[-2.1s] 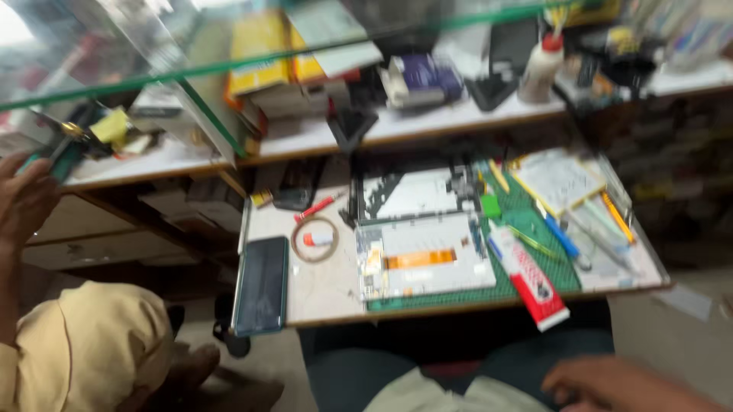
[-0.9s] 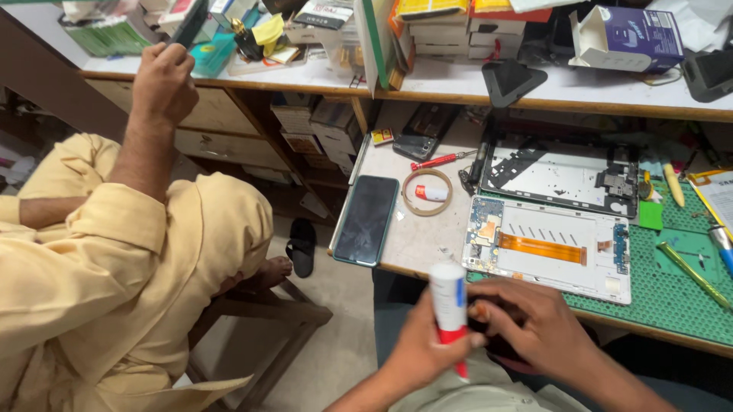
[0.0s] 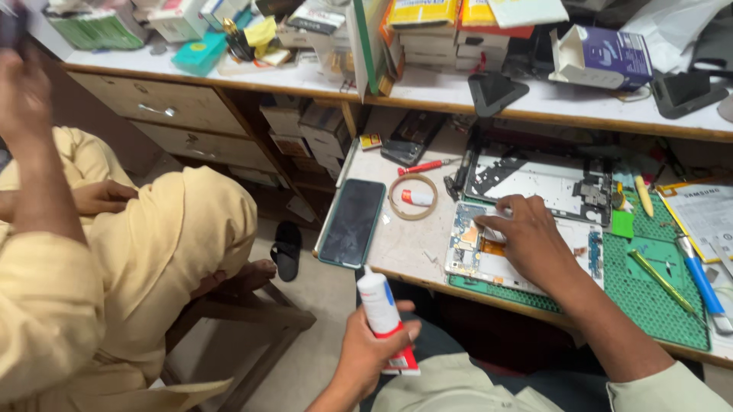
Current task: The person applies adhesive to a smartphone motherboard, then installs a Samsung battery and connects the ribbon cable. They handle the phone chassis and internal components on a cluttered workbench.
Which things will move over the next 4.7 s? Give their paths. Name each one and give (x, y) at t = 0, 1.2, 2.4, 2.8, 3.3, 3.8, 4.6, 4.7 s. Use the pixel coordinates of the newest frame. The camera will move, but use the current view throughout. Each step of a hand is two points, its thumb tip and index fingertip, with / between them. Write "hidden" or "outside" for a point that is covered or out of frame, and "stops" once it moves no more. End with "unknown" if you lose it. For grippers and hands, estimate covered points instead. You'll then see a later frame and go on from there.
red and white glue tube: (385, 319) (399, 310) (390, 343) (386, 350) (391, 344) (397, 354) (405, 365) (405, 364)
small white glue cap: (493, 235) hidden (536, 287) (506, 217) (492, 197) (502, 215) (482, 198) (490, 192)
left hand: (414, 333)/(407, 307) (423, 312)/(408, 302) (379, 309)/(414, 326) (379, 318)/(399, 338) (387, 318)/(399, 330) (402, 331)/(402, 337) (422, 374)/(406, 347) (419, 376)/(407, 347)
right hand: (507, 237)/(477, 218) (464, 273)/(455, 256) (540, 298)/(535, 277) (510, 224)/(506, 212) (495, 199)/(495, 200) (505, 212)/(508, 208) (483, 199)/(485, 193) (490, 192)/(494, 189)

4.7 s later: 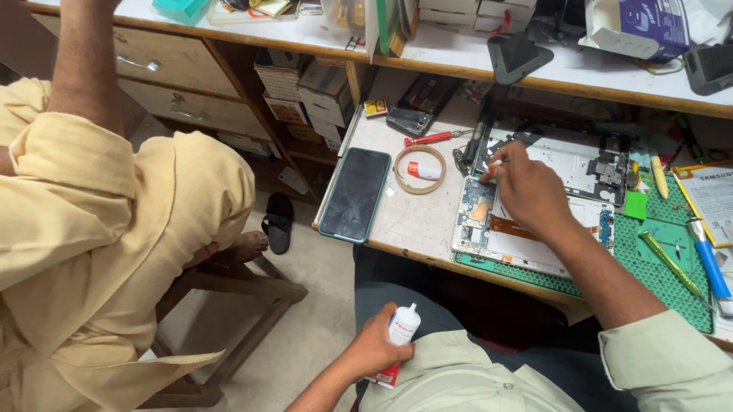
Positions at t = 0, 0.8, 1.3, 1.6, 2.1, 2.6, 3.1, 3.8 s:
red and white glue tube: (399, 336) (439, 303) (471, 319) (471, 322) (471, 325) (472, 323) (471, 325) (466, 287)
small white glue cap: (496, 166) (496, 236) (513, 280) (507, 287) (503, 290) (505, 288) (503, 288) hidden
left hand: (412, 349)/(400, 320) (474, 323)/(445, 304) (509, 343)/(484, 323) (510, 349)/(485, 326) (507, 351)/(482, 330) (503, 349)/(480, 328) (489, 347)/(472, 326) outside
right hand: (496, 167)/(500, 163) (499, 243)/(495, 230) (519, 286)/(510, 260) (515, 293)/(508, 265) (511, 297)/(504, 267) (512, 297)/(506, 267) (511, 297)/(501, 269) (490, 295)/(498, 293)

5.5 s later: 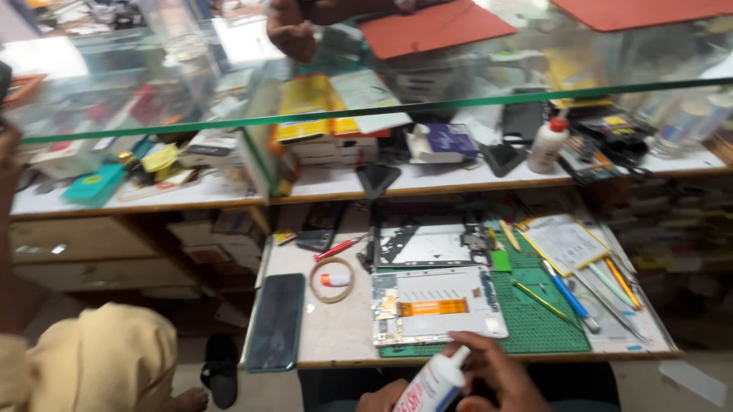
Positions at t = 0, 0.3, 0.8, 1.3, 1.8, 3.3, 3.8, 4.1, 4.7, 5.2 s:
red and white glue tube: (431, 387) (437, 393) (444, 402) (493, 400) (639, 274) hidden hidden hidden hidden hidden
small white glue cap: (460, 356) (473, 362) (466, 369) (507, 344) (599, 224) hidden hidden hidden hidden hidden
orange ribbon cable: (433, 307) (433, 307) (433, 307) (433, 307) (433, 307) (414, 333) (441, 343) (423, 342) (436, 344) (434, 346)
left hand: (405, 351)/(384, 337) (415, 398)/(400, 381) outside/(415, 395) outside/(457, 394) outside (387, 385)/(383, 371) (391, 376)/(385, 365) (396, 362)/(391, 355) (401, 361)/(394, 353) (402, 363)/(397, 355)
right hand: (470, 396)/(454, 340) outside/(428, 377) outside/(443, 364) outside/(496, 381) (625, 264)/(634, 252) (444, 352)/(407, 346) (453, 374)/(447, 342) (448, 370)/(439, 347) (461, 371)/(430, 355) (460, 377)/(433, 358)

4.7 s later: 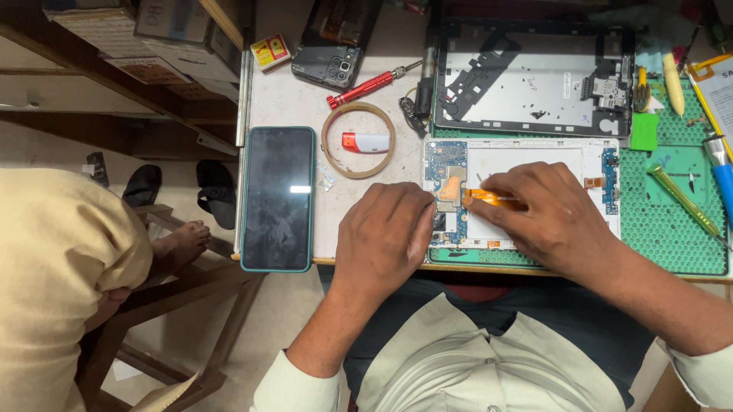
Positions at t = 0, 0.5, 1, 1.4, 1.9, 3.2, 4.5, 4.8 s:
orange ribbon cable: (495, 199) (492, 201) (515, 200) (473, 196) (470, 195) (477, 195) (477, 192) (497, 186)
left hand: (433, 209)/(426, 200) (435, 211)/(430, 202) (439, 212)/(433, 203) (441, 217)/(436, 202) (442, 217)/(435, 200) (438, 211)/(431, 195) (432, 204)/(427, 190) (424, 188)/(415, 165)
right hand: (497, 219)/(467, 201) (496, 225)/(468, 203) (503, 244)/(470, 211) (514, 227)/(474, 195) (503, 223)/(473, 191) (499, 222)/(467, 192) (495, 223)/(463, 195) (525, 196)/(516, 160)

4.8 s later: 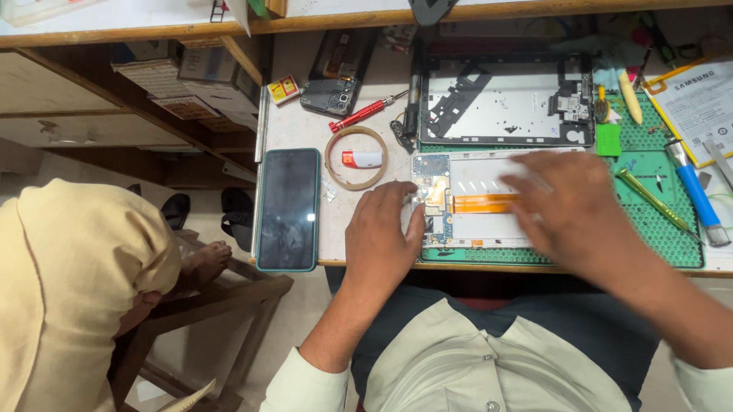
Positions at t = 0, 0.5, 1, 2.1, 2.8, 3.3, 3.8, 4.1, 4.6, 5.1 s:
white tablet chassis with motherboard: (504, 199) (495, 195) (502, 182) (490, 229) (513, 230) (520, 235) (525, 233) stops
orange ribbon cable: (490, 204) (486, 198) (491, 188) (466, 239) (490, 248) (496, 253) (503, 256) stops
left hand: (422, 207)/(413, 186) (418, 191)/(391, 158) (427, 171)/(419, 140) (450, 198)/(452, 180) (489, 225)/(490, 199) (494, 237)/(502, 209) (501, 239)/(511, 210) (501, 240)/(512, 212) (507, 239)/(513, 213) (502, 246)/(515, 211)
right hand: (518, 212)/(505, 179) (555, 245)/(580, 170) (580, 198)/(608, 137) (519, 219)/(525, 171) (512, 213)/(521, 158) (517, 224)/(532, 166) (517, 230)/(536, 176) stops

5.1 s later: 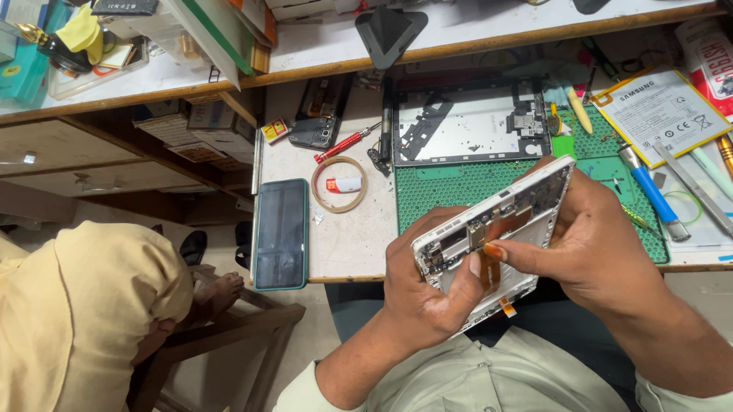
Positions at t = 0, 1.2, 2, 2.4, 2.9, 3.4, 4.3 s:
white tablet chassis with motherboard: (493, 245) (489, 246) (492, 246) (495, 246) (493, 247) (457, 184) (574, 136)
orange ribbon cable: (490, 270) (490, 273) (491, 267) (495, 267) (492, 271) (457, 204) (611, 132)
left hand: (477, 258)/(486, 226) (479, 254)/(472, 229) (485, 256)/(481, 239) (487, 257)/(480, 245) (487, 259)/(478, 247) (415, 169)/(407, 141) (444, 122)/(469, 126)
right hand: (501, 247)/(512, 198) (502, 244)/(507, 187) (504, 250)/(512, 197) (508, 249)/(518, 200) (503, 252)/(514, 206) (587, 192)/(559, 140) (664, 151)/(665, 112)

